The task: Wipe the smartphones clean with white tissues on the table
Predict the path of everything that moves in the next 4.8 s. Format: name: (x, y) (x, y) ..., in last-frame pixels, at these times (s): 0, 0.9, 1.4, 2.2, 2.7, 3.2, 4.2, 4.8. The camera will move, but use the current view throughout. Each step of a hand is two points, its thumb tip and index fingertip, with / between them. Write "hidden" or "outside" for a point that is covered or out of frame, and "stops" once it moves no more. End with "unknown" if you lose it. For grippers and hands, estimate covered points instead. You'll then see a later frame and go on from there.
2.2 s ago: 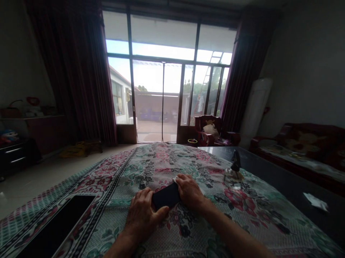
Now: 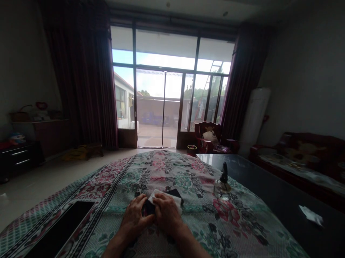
white tissue: (162, 197) (164, 194) (177, 190) (177, 190) (161, 194) (176, 187) stops
right hand: (157, 206)/(151, 202) (163, 201)/(159, 206) (179, 195)/(174, 195) (178, 192)/(173, 193) (161, 203)/(156, 206) (177, 192)/(173, 193) (172, 195)/(168, 195) (176, 193)/(171, 188)

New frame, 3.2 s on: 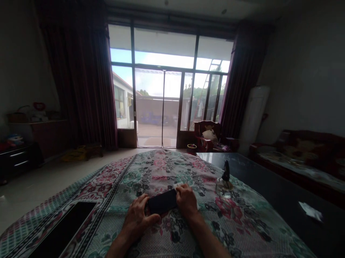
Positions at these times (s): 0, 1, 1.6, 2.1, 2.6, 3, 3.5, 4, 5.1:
white tissue: (178, 186) (175, 188) (175, 186) (160, 192) (178, 185) (165, 191) (177, 193) (175, 198) (178, 196)
right hand: (179, 191)/(175, 192) (174, 194)/(170, 194) (178, 192)/(173, 187) (161, 202)/(154, 199) (179, 192)/(173, 187) (167, 202)/(158, 195) (182, 208)/(172, 196) (177, 204)/(171, 206) (181, 201)/(177, 205)

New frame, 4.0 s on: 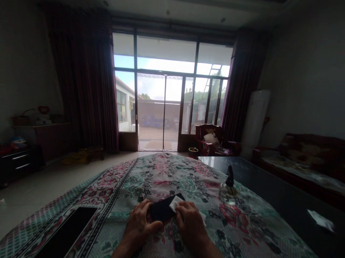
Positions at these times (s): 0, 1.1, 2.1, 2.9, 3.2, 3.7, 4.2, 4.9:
dark blue smartphone: (165, 209) (165, 208) (164, 209) (168, 208) (167, 210) (169, 214) stops
white tissue: (178, 204) (181, 202) (177, 197) (169, 205) (184, 195) (170, 206) (184, 196) (168, 207)
left hand: (158, 222)/(151, 203) (158, 222)/(152, 205) (158, 222)/(152, 205) (156, 227)/(152, 205) (156, 228)/(155, 207) (154, 234)/(156, 209) (155, 234)/(155, 209) (151, 233)/(153, 210)
right hand: (180, 211)/(174, 212) (184, 207)/(179, 212) (181, 209)/(173, 199) (172, 219)/(163, 207) (186, 204)/(179, 196) (173, 223)/(164, 208) (185, 206)/(179, 196) (167, 222)/(160, 209)

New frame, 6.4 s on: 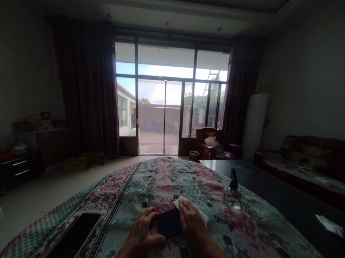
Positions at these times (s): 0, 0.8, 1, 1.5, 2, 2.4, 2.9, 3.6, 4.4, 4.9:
white tissue: (184, 203) (174, 211) (181, 204) (167, 223) (187, 203) (187, 204) (190, 207) (190, 211) (193, 212) (171, 222)
left hand: (157, 239)/(157, 214) (153, 240)/(155, 218) (156, 242)/(157, 217) (158, 242)/(157, 217) (165, 243)/(159, 216) (165, 241)/(161, 217) (162, 238)/(158, 215) (159, 242)/(158, 217) stops
right hand: (183, 214)/(178, 203) (176, 225)/(168, 217) (181, 214)/(176, 206) (164, 237)/(157, 230) (184, 211)/(181, 203) (185, 209)/(181, 203) (187, 214)/(182, 207) (192, 223)/(184, 214) (193, 224)/(185, 213) (170, 241)/(162, 224)

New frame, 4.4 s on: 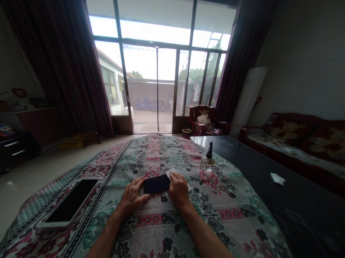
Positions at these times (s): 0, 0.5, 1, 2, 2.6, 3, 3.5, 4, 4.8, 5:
white tissue: (174, 175) (156, 182) (173, 172) (171, 172) (157, 179) (172, 172) (155, 182) (170, 174) (174, 173) (164, 178)
right hand: (172, 182)/(168, 176) (154, 193)/(149, 184) (171, 179)/(168, 171) (171, 179)/(168, 172) (157, 191)/(152, 181) (171, 179)/(168, 171) (156, 193)/(149, 184) (169, 182)/(165, 174) (172, 180)/(169, 172) (163, 189)/(158, 179)

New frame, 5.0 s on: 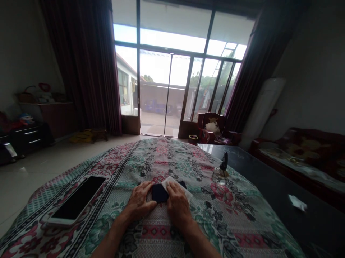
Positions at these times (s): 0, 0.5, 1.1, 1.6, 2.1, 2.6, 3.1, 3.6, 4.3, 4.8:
white tissue: (173, 185) (177, 180) (160, 186) (167, 182) (164, 192) (164, 180) (162, 188) (162, 189) (166, 189) (172, 184)
left hand: (153, 202)/(154, 185) (153, 202)/(155, 185) (153, 200)/(154, 186) (150, 197)/(154, 185) stops
right hand: (171, 198)/(166, 185) (175, 190)/(171, 180) (159, 202)/(152, 189) (167, 196)/(159, 184) (166, 200)/(157, 198) (161, 187)/(155, 182) (161, 198)/(152, 192) (163, 198)/(154, 197) (165, 194)/(158, 196) (173, 191)/(165, 188)

